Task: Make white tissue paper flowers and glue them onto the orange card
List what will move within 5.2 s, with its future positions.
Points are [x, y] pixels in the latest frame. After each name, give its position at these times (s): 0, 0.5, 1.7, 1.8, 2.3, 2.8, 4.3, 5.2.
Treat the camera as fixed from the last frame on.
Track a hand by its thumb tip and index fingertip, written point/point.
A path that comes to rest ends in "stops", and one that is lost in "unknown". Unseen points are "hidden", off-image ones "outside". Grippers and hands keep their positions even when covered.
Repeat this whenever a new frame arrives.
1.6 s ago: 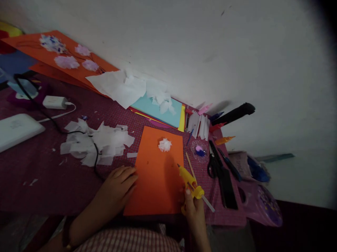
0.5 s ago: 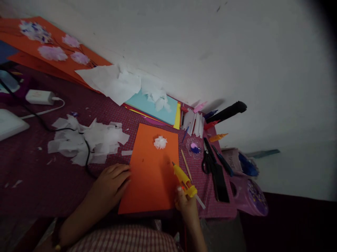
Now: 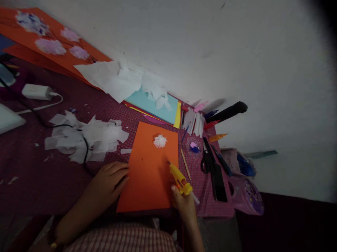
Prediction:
yellow hot glue gun: [180, 180] [182, 179] [184, 176] [186, 177] [186, 177] hidden [188, 177] [185, 175]
right hand: [173, 185]/[176, 181] [173, 184]/[177, 180] [177, 183]/[180, 186] [179, 184]/[180, 185] [180, 184]/[182, 184] unknown

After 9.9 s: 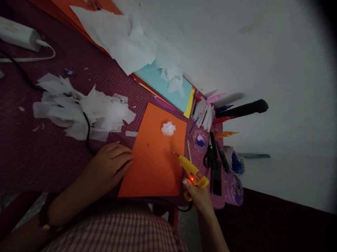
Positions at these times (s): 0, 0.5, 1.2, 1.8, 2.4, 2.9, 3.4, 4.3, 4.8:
yellow hot glue gun: [192, 172] [192, 167] [204, 175] [188, 194] [273, 142] [282, 115] [220, 88] [140, 71] [142, 73]
left hand: [131, 163]/[135, 160] [130, 163]/[134, 161] [131, 162]/[133, 161] [129, 162]/[133, 162] [94, 135]/[102, 138] [101, 165]/[96, 171] unknown
right hand: [182, 178]/[187, 176] [183, 171]/[185, 172] [209, 180]/[198, 191] [196, 214]/[172, 197] [274, 153]/[259, 124] [279, 112]/[283, 101] [208, 81]/[206, 84] [138, 71]/[133, 77] [182, 127]/[178, 124]

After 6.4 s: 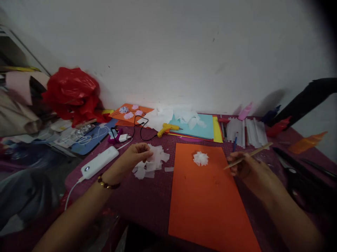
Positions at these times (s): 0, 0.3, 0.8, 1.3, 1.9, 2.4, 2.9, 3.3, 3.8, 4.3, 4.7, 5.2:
pointed wooden stick: [249, 155] [249, 161] [250, 161] [255, 159] [245, 174] [246, 159] [239, 158] [236, 159] [233, 159] [232, 160] [238, 160] [242, 161]
small white tissue paper piece: [150, 155] [164, 161] [192, 171] [215, 164] [217, 171] [218, 171] [217, 172] [217, 172] [219, 174] [221, 176] stops
left hand: [153, 153]/[148, 156] [160, 155]/[156, 158] [190, 167]/[186, 169] [213, 165]/[212, 164] [220, 172]/[215, 173] [212, 172]/[210, 175] [211, 174]/[212, 177] [213, 174]/[215, 176] unknown
right hand: [241, 154]/[232, 155] [244, 158]/[232, 161] [244, 160]/[236, 160] [246, 157]/[240, 158] [223, 170]/[227, 170] [238, 160]/[233, 161] [229, 161]/[226, 164] [228, 162]/[225, 165] [226, 162]/[224, 167] [224, 162]/[223, 167] [231, 158]/[229, 163] [233, 162]/[230, 164]

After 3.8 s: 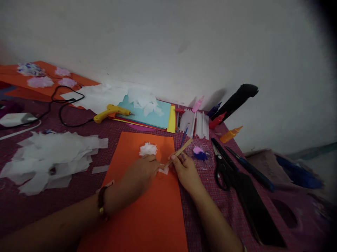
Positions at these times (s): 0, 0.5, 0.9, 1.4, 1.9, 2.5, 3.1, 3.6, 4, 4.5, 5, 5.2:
pointed wooden stick: [179, 152] [178, 152] [184, 152] [185, 153] [172, 159] [174, 158] [178, 155] stops
small white tissue paper piece: [107, 195] [107, 195] [107, 195] [111, 194] [150, 170] [158, 166] [155, 168] [153, 169] [154, 160] [160, 170] [159, 169] [158, 159]
right hand: [172, 155]/[170, 160] [171, 155]/[170, 160] [177, 151]/[176, 155] [178, 155]/[175, 157] [166, 164]/[163, 166] [170, 162]/[167, 164] stops

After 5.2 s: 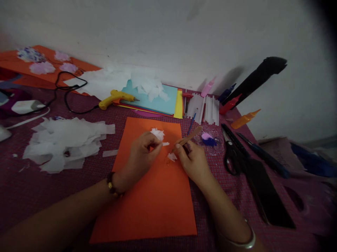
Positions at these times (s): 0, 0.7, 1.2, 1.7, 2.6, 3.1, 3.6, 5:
pointed wooden stick: [186, 139] [199, 134] [181, 138] [185, 134] [198, 136] [196, 136] [197, 136] [189, 140]
small white tissue paper piece: [165, 144] [169, 153] [167, 152] [169, 155] [166, 156] stops
small white tissue paper piece: hidden hidden hidden hidden hidden [88, 150] [65, 149] [152, 156]
left hand: [160, 145]/[160, 150] [166, 156]/[166, 162] [166, 155]/[166, 160] [163, 155]/[165, 160] [75, 147]/[81, 149] [94, 155]/[89, 150] [74, 140]/[73, 146] [147, 156]/[147, 158]
right hand: [178, 145]/[175, 147] [185, 141]/[181, 144] [173, 144]/[172, 150] [179, 138]/[178, 143] [189, 138]/[188, 140] [188, 138]/[186, 140] [189, 138]/[187, 140] [180, 144]/[179, 145]

